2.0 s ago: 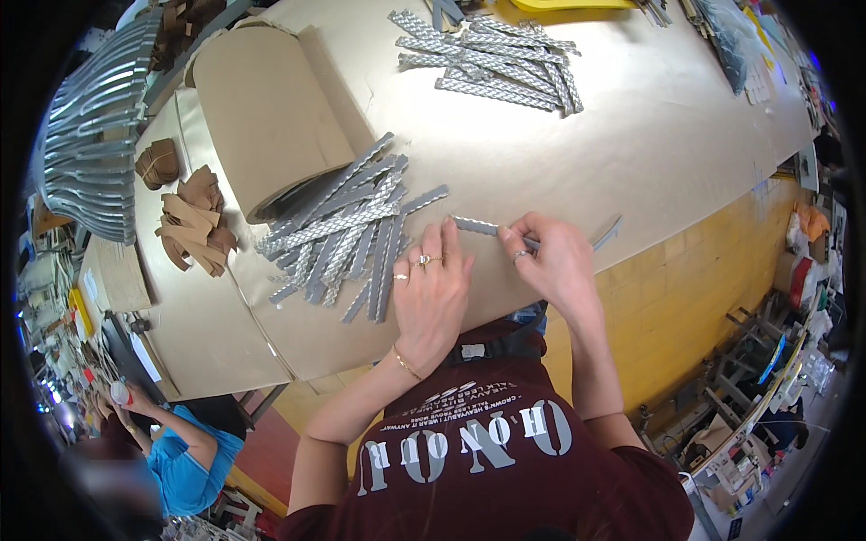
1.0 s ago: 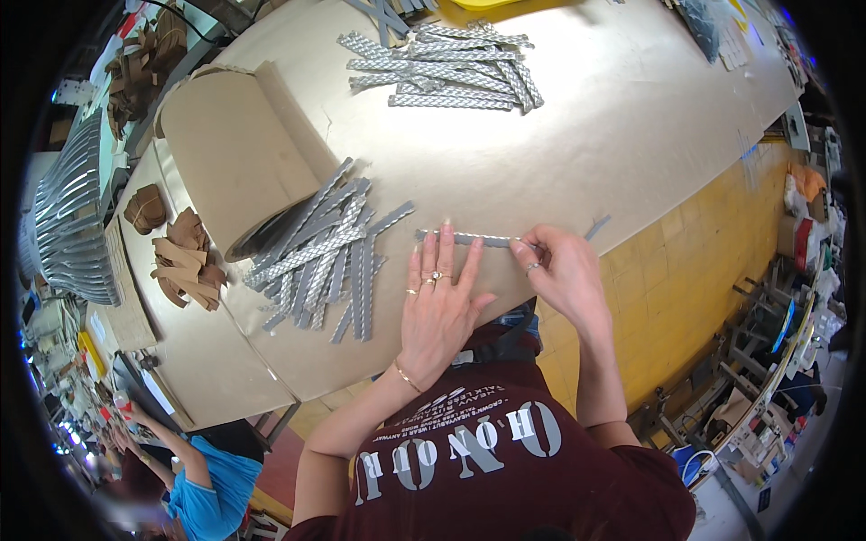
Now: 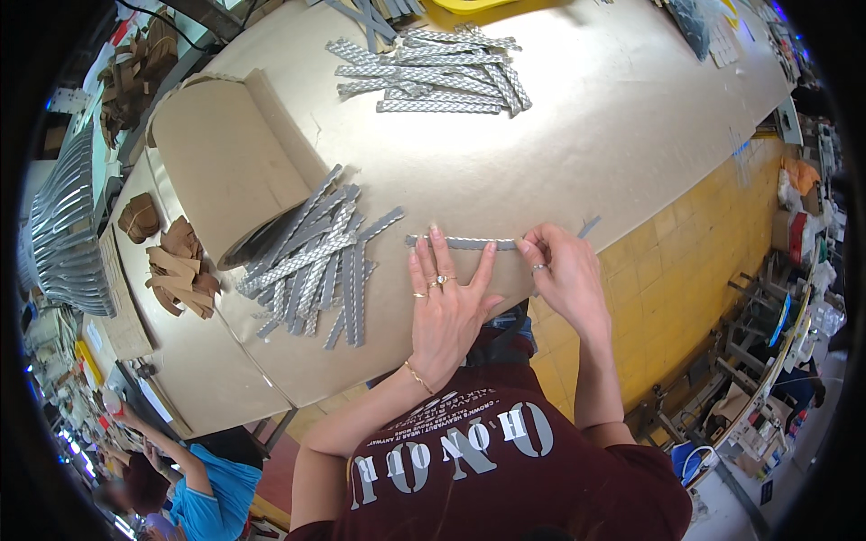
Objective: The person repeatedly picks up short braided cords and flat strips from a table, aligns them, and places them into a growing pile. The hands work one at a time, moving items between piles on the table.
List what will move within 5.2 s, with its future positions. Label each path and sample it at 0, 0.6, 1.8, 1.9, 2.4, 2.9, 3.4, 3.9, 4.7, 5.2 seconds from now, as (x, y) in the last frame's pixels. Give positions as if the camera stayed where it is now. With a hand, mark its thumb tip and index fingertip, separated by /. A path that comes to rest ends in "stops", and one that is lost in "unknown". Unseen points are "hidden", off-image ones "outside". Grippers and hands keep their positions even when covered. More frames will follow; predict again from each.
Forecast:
silver braided cord: (465, 241) (466, 238) (287, 294) hidden hidden hidden hidden hidden hidden hidden
flat gray strip: (465, 245) (466, 244) (289, 297) hidden hidden hidden hidden hidden hidden hidden
silver braided cord: hidden hidden hidden hidden (467, 119) (476, 203) (483, 208) (464, 224) stops
flat gray strip: (583, 231) (583, 231) (583, 231) (583, 231) (583, 231) (583, 231) (583, 231) (566, 244) (497, 279) (498, 272)
left hand: (496, 295)/(492, 241) (497, 294)/(491, 239) (327, 300)/(300, 281) (381, 297)/(361, 273) (506, 288)/(501, 269) (519, 265)/(504, 212) (504, 267)/(478, 210) (489, 284)/(469, 237) (463, 309)/(466, 294) (447, 298)/(444, 290)
right hand: (525, 241)/(536, 245) (531, 273)/(518, 242) (458, 127)/(457, 111) (464, 125)/(464, 107) (489, 129)/(494, 119) (524, 201)/(518, 191) (598, 241)/(606, 237) (591, 215)/(599, 216) (481, 298)/(490, 289) (483, 282)/(494, 277)

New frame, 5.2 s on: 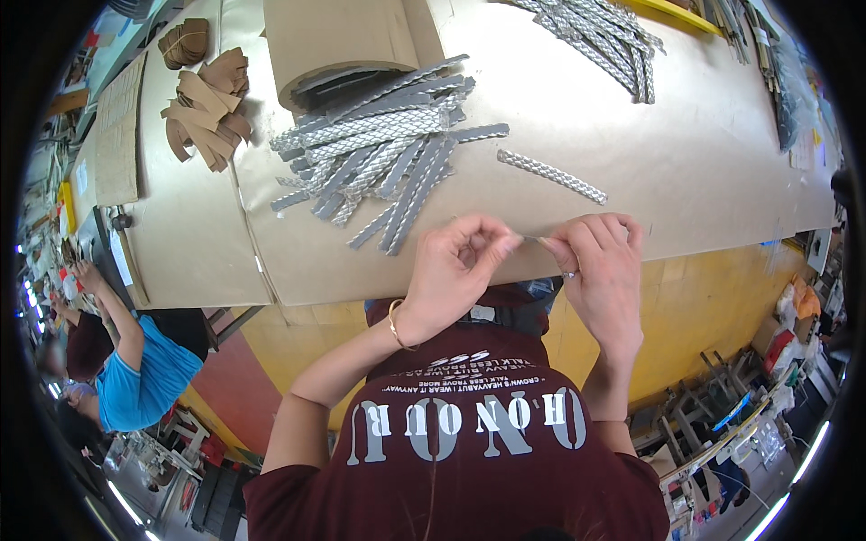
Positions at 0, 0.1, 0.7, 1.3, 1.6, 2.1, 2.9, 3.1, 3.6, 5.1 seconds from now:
flat gray strip: (537, 239) (541, 239) (547, 221) (554, 180) (553, 178) (546, 179) stops
left hand: (507, 239)/(505, 230) (504, 229)/(500, 219) (513, 214)/(508, 200) (500, 202)/(497, 165) (501, 204)/(498, 164) (502, 202)/(498, 158) (523, 225)/(522, 164) (525, 227)/(520, 163) (525, 228)/(519, 165) (552, 246)/(566, 184)
right hand: (552, 239)/(564, 238) (552, 241)/(563, 240) (538, 213)/(551, 206) (524, 158)/(535, 165) (524, 158)/(535, 165) (544, 167)/(556, 175) (543, 170)/(556, 181) (564, 180)/(577, 192) (592, 197)/(596, 208) (602, 199)/(602, 210)

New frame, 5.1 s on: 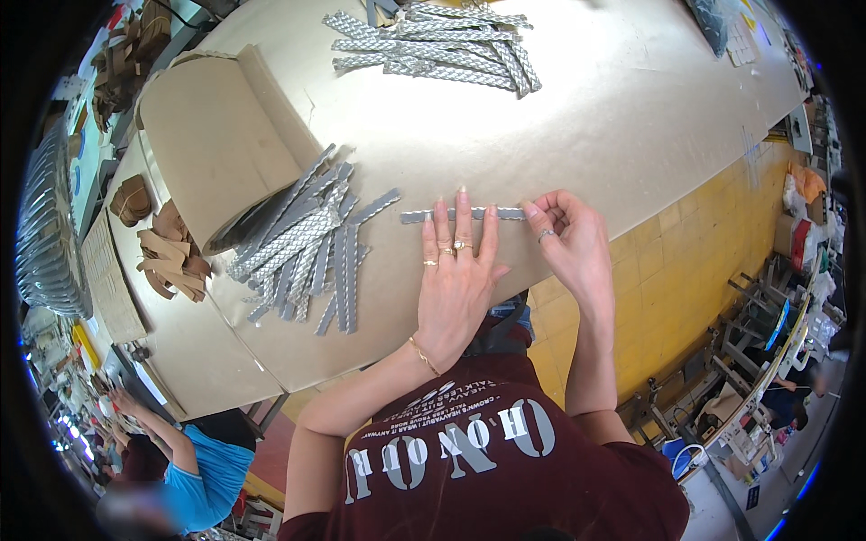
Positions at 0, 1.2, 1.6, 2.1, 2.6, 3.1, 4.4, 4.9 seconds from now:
silver braided cord: (465, 211) (463, 217) (473, 206) (452, 242) (262, 281) hidden hidden hidden
flat gray strip: (465, 215) (463, 220) (473, 208) (452, 244) (263, 283) hidden hidden hidden
flat gray strip: hidden hidden hidden hidden hidden (758, 166) (734, 151) (756, 123)
flat gray strip: hidden hidden hidden hidden hidden (762, 165) (737, 148) (739, 108)
flat gray strip: hidden hidden hidden hidden hidden (766, 168) (745, 150) (757, 103)
flat gray strip: hidden hidden hidden hidden hidden (771, 172) (751, 153) (753, 88)
left hand: (502, 267)/(489, 206) (500, 274)/(489, 214) (500, 249)/(488, 202) (440, 259)/(440, 253) (280, 277)/(275, 273) (348, 281)/(320, 261) (424, 280)/(425, 266) (446, 278)/(448, 262)
right hand: (530, 206)/(537, 214) (523, 219)/(531, 219) (523, 240)/(534, 203) (445, 89)/(464, 39) (446, 90)/(454, 62) (684, 98)/(693, 95) (754, 153)/(749, 136) (747, 93)/(735, 74)

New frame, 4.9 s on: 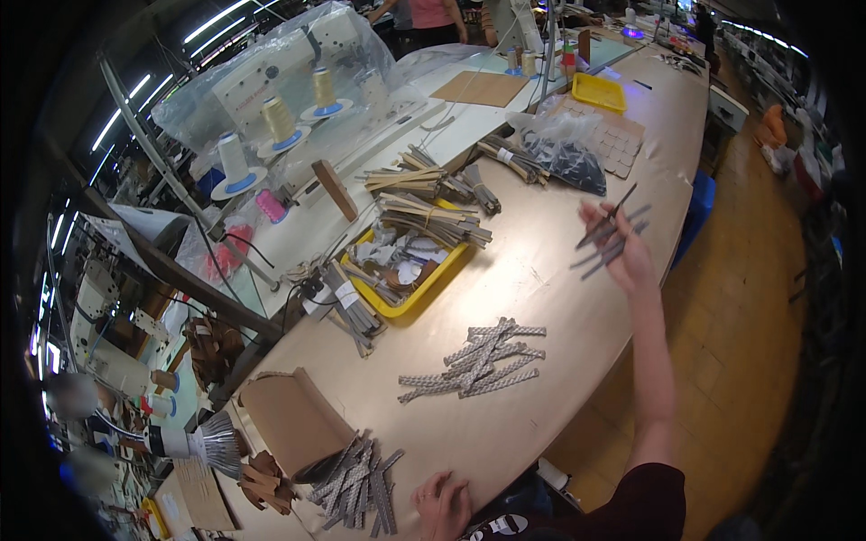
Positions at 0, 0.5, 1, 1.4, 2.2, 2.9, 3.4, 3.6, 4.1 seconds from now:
silver braided cord: hidden hidden hidden hidden hidden (446, 380) (471, 452) (457, 471) (470, 466)
flat gray strip: (606, 261) (566, 420) (580, 417) (580, 416) (560, 430) (532, 442) (501, 466) (466, 486) (427, 489)
flat gray strip: (602, 253) (571, 410) (587, 404) (591, 400) (561, 413) stops
flat gray strip: (613, 229) (590, 397) (590, 397) (590, 393) (583, 399) stops
flat gray strip: (606, 218) (596, 380) stops
left hand: (466, 494)/(462, 484) (513, 490)/(516, 469) (568, 422)/(577, 383) (576, 419)/(579, 380) (506, 475)/(493, 447) (479, 381)/(469, 369) (453, 471)/(445, 459) (448, 491)/(435, 474) (455, 485)/(442, 466)
right hand: (623, 210)/(604, 210) (612, 381)/(602, 357) (612, 381)/(604, 360) (614, 385)/(608, 367) (577, 419)/(590, 412) (560, 420)/(561, 410) (529, 439)/(530, 437) (492, 466)/(499, 464) (464, 466)/(474, 466)

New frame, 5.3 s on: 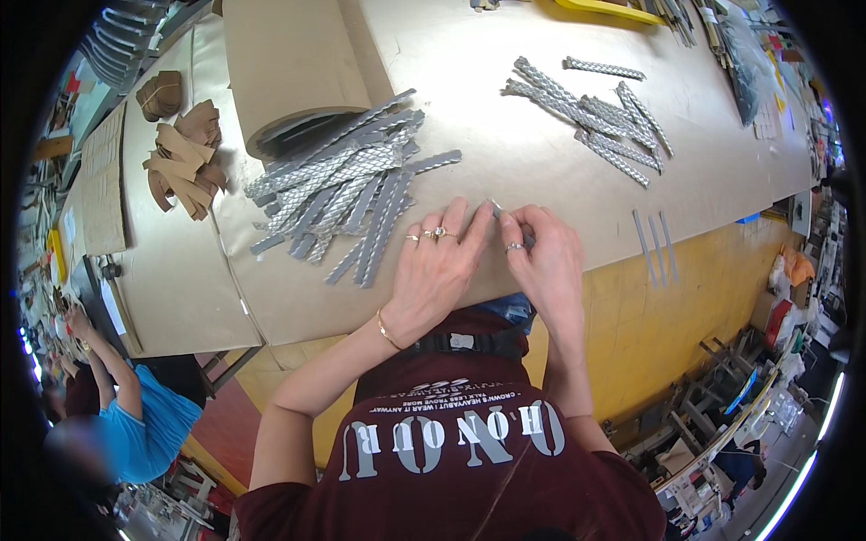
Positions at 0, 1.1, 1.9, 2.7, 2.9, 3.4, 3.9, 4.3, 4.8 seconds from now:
left hand: (474, 246)/(488, 206) (470, 250)/(484, 207) (498, 277)/(512, 225) (510, 292)/(530, 244) (512, 294)/(534, 245) (516, 309)/(535, 250) (516, 324)/(533, 257) (518, 326)/(526, 247) (516, 323)/(526, 243)
right hand: (509, 217)/(517, 225) (524, 231)/(533, 245) (549, 257)/(557, 271) (557, 266)/(564, 278) (561, 270)/(566, 280) (565, 267)/(567, 277) (567, 263)/(566, 272) (562, 268)/(564, 276) (556, 269)/(561, 276)

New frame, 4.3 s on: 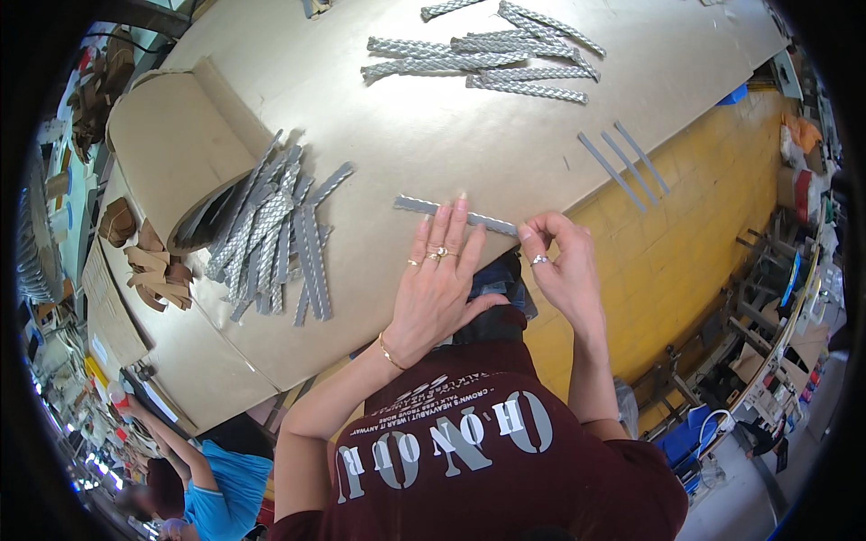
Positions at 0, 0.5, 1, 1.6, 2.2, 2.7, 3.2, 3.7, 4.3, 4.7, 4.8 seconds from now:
silver braided cord: (456, 211) (454, 211) (454, 212) (458, 211) (419, 214) hidden hidden hidden hidden hidden hidden
flat gray strip: (455, 215) (453, 215) (453, 216) (456, 215) (419, 215) hidden hidden hidden hidden hidden hidden
flat gray strip: (612, 170) (612, 170) (612, 170) (612, 170) (612, 170) (612, 170) (614, 165) (480, 258) (470, 246) (455, 215) (454, 216)
silver braided cord: (528, 89) (528, 89) (528, 89) (528, 89) (525, 88) (436, 205) (448, 195) (438, 210) (438, 210) (447, 205) (447, 206)
left hand: (502, 303)/(476, 221) (501, 300)/(473, 216) (499, 298)/(485, 222) (494, 285)/(485, 217) (390, 240)/(376, 239) (452, 278)/(416, 224) (478, 261)/(450, 204) (423, 282)/(424, 251) (417, 260)/(412, 254) (411, 257)/(394, 233) (412, 257)/(395, 233)
right hand: (523, 228)/(531, 236) (517, 231)/(526, 237) (515, 233)/(525, 237) (526, 263)/(512, 230) (547, 124)/(548, 101) (472, 216)/(467, 186) (619, 164)/(624, 170) (490, 264)/(489, 225) (434, 255)/(445, 243) (425, 216)/(437, 214) (426, 216)/(435, 213)

